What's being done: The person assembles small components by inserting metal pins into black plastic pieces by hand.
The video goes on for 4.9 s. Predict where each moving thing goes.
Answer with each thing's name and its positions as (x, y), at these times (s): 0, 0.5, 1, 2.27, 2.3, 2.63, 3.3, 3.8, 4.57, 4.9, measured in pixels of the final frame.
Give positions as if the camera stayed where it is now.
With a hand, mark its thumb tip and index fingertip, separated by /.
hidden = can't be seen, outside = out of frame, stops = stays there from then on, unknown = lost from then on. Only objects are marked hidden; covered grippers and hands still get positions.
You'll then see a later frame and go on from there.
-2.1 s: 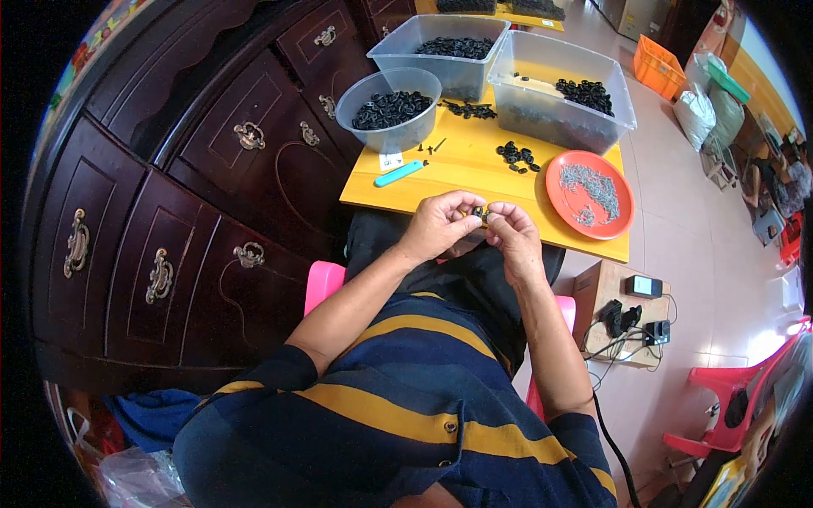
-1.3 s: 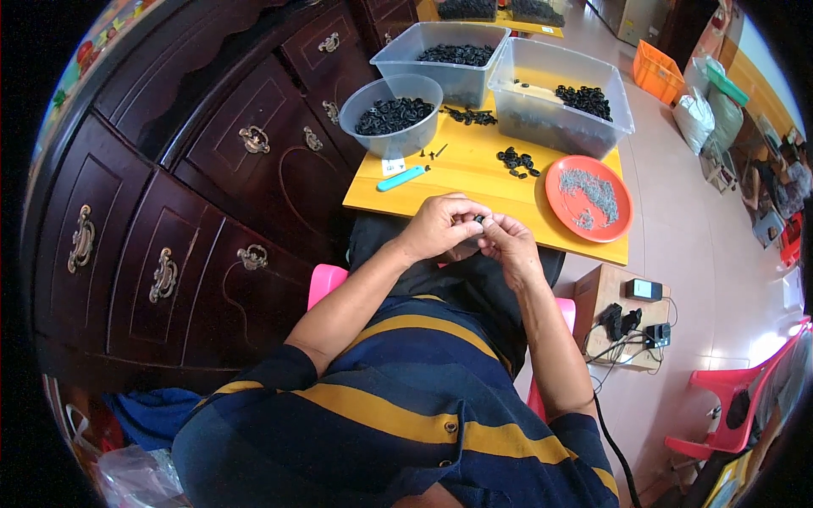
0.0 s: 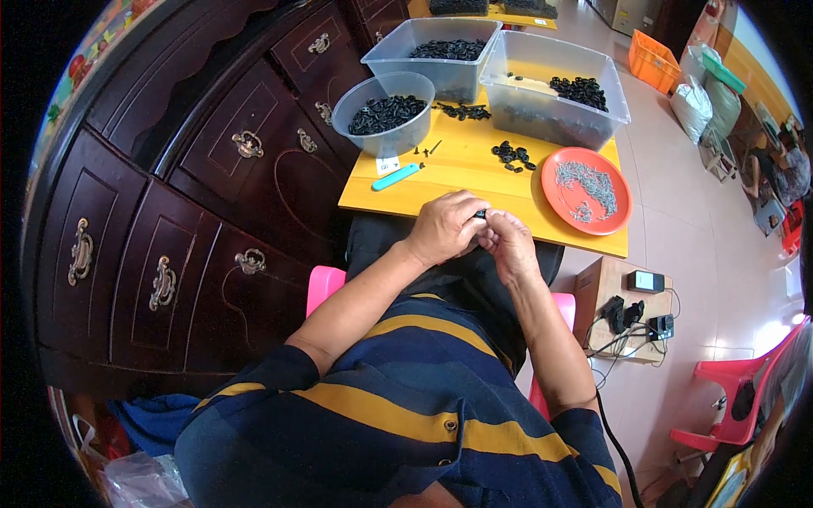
left hand: (482, 221)/(484, 208) (487, 220)/(487, 208) (488, 221)/(489, 208) (478, 186)/(481, 180) (481, 190)/(485, 179) (505, 186)/(510, 164) (493, 185)/(493, 175) (491, 180)/(488, 176) (521, 190)/(518, 194) (561, 188)/(559, 184)
right hand: (492, 212)/(485, 214) (495, 211)/(489, 215) (496, 212)/(491, 218) (492, 209)/(488, 218) (493, 209)/(488, 218) (491, 207)/(487, 217) (488, 209)/(484, 217) (489, 206)/(484, 217) (518, 200)/(512, 207) (475, 212)/(472, 215)

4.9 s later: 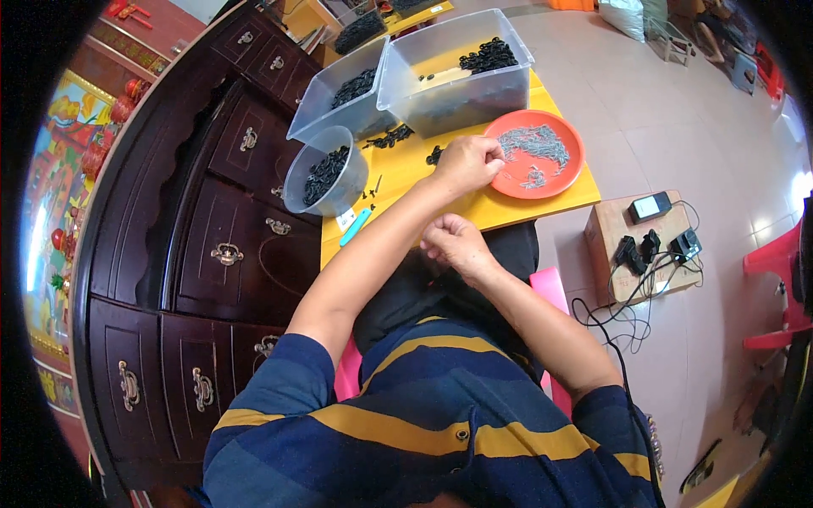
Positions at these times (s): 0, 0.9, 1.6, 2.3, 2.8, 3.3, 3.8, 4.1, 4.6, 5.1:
small metal pin: hidden hidden (513, 149) (467, 163) hidden hidden hidden hidden (420, 231) (420, 232)
left hand: (501, 165)/(498, 162) (512, 161)/(510, 157) (509, 156)/(511, 151) (463, 164)/(463, 165) (422, 229)/(425, 231) (420, 236)/(424, 232) (414, 238)/(414, 236) (410, 229)/(412, 230) stops

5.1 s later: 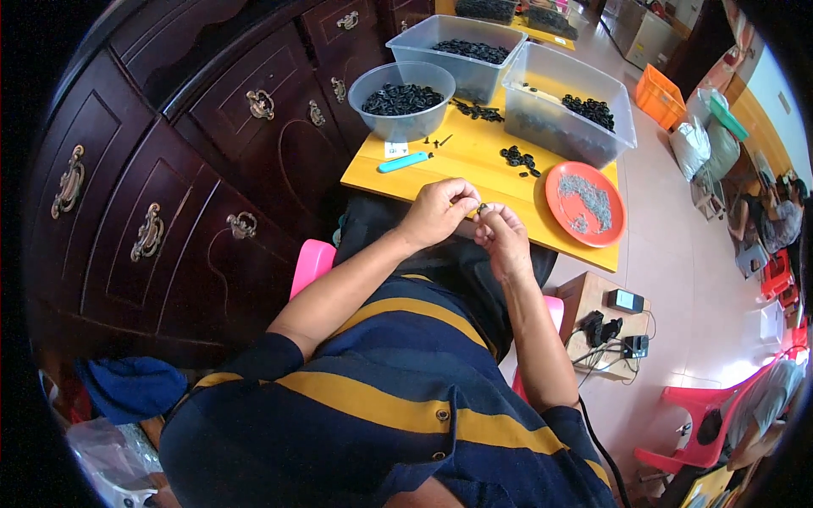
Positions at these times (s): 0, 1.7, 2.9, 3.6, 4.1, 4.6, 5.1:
small black plastic piece: (483, 207) (482, 206) (492, 204) (519, 206) (510, 204) (506, 207) (501, 205)
small metal pin: (479, 206) (478, 205) (492, 203) (519, 205) (511, 203) (506, 206) hidden
left hand: (475, 201)/(475, 203) (471, 201)/(472, 204) (464, 191)/(470, 186) (518, 175)/(523, 160) (502, 178)/(502, 176) (478, 186)/(477, 183) (488, 209)/(499, 204)
right hand: (486, 209)/(483, 211) (485, 208)/(483, 210) (494, 207)/(492, 207) (523, 209)/(521, 208) (514, 208)/(511, 207) (509, 209)/(507, 209) (505, 208)/(499, 208)

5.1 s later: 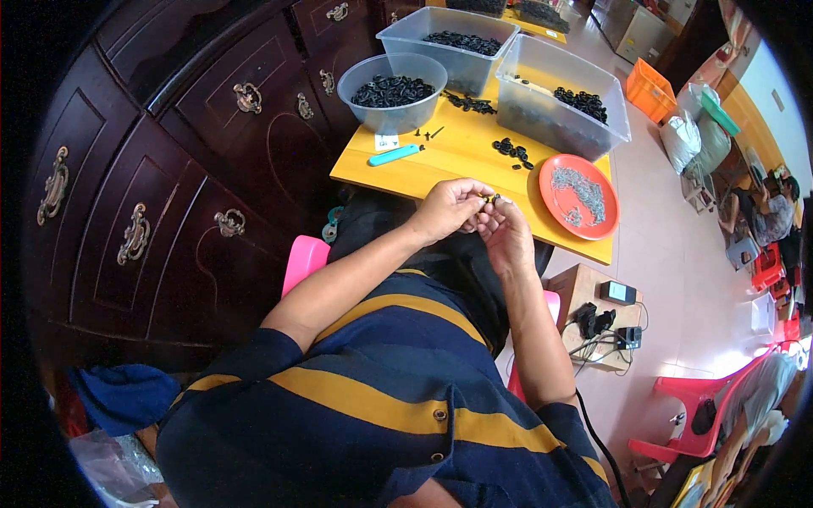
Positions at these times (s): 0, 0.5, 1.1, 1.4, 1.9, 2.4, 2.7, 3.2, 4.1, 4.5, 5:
small black plastic piece: (495, 198) (493, 200) (485, 203) (483, 203) (475, 203) (475, 204) (479, 200) (480, 202) (473, 199) stops
black plastic oval cap: (489, 198) (476, 190) (476, 196) (478, 200) (473, 202) (472, 203) (479, 198) (480, 200) (472, 198) stops
left hand: (482, 203)/(493, 197) (476, 198)/(484, 184) (472, 202)/(480, 190) (474, 206)/(482, 195) (467, 208)/(479, 198) (467, 210)/(479, 200) (479, 210)/(483, 182) (480, 211)/(482, 193) (472, 210)/(482, 194) stops
right hand: (499, 202)/(494, 201) (499, 203)/(495, 201) (489, 205)/(487, 207) (488, 204)/(484, 206) (479, 206)/(473, 207) (479, 206)/(473, 209) (489, 199)/(480, 200) (492, 202)/(483, 203) (481, 201)/(475, 205) stops

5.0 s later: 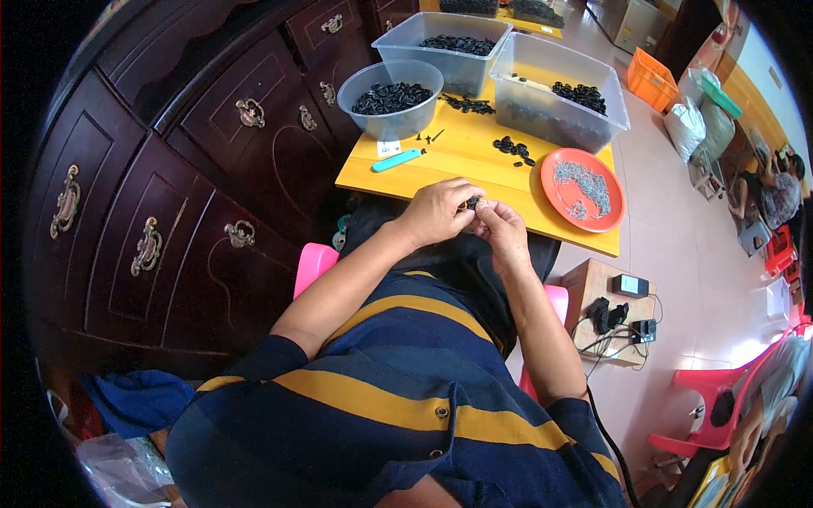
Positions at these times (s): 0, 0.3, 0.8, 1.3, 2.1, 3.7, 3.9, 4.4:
left hand: (472, 210)/(480, 194) (472, 210)/(477, 195) (475, 212)/(477, 197) (473, 211)/(475, 199) (476, 209)/(477, 195) (516, 171)/(517, 161) (516, 166)/(514, 165) (515, 182)/(512, 189)
right hand: (481, 203)/(474, 209) (484, 201)/(477, 206) (483, 200)/(478, 206) (482, 202)/(477, 207) (486, 199)/(481, 203) (477, 204)/(475, 211) (476, 202)/(474, 209) (511, 192)/(510, 194)

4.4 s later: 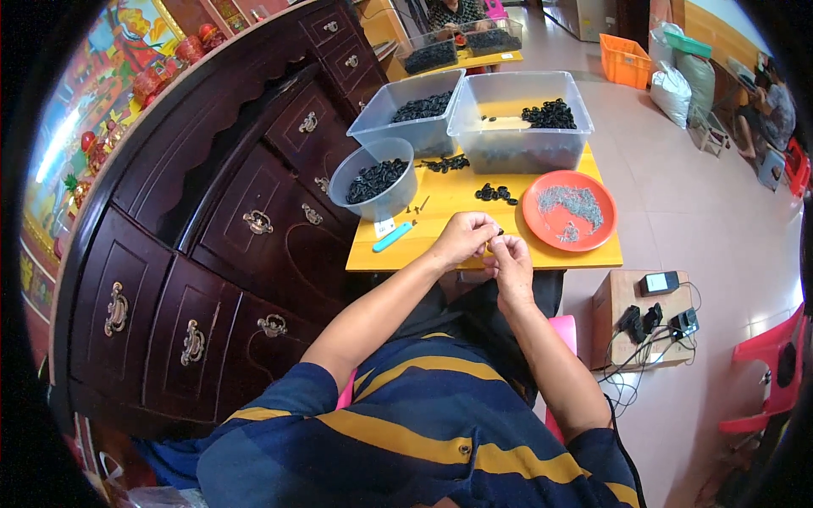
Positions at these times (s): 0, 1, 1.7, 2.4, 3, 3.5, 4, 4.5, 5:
small black plastic piece: (499, 232) hidden hidden (473, 251) (465, 258) (465, 259) (467, 261) (470, 257) (494, 241)
small metal pin: hidden hidden hidden hidden (459, 254) (460, 258) (463, 260) (468, 255) (494, 239)
left hand: (497, 226)/(498, 234) (546, 213)/(545, 210) (547, 193)/(544, 190) (457, 244)/(462, 242) (457, 251)/(456, 237) (456, 252)/(455, 237) (459, 252)/(460, 241) (464, 251)/(465, 237) (482, 223)/(484, 208)
right hand: (494, 237)/(496, 240) (455, 267)/(464, 271) (456, 260)/(459, 259) (477, 251)/(477, 248) (469, 256)/(469, 250) (468, 257)/(467, 253) (471, 259)/(469, 255) (473, 256)/(472, 251) (496, 241)/(497, 235)

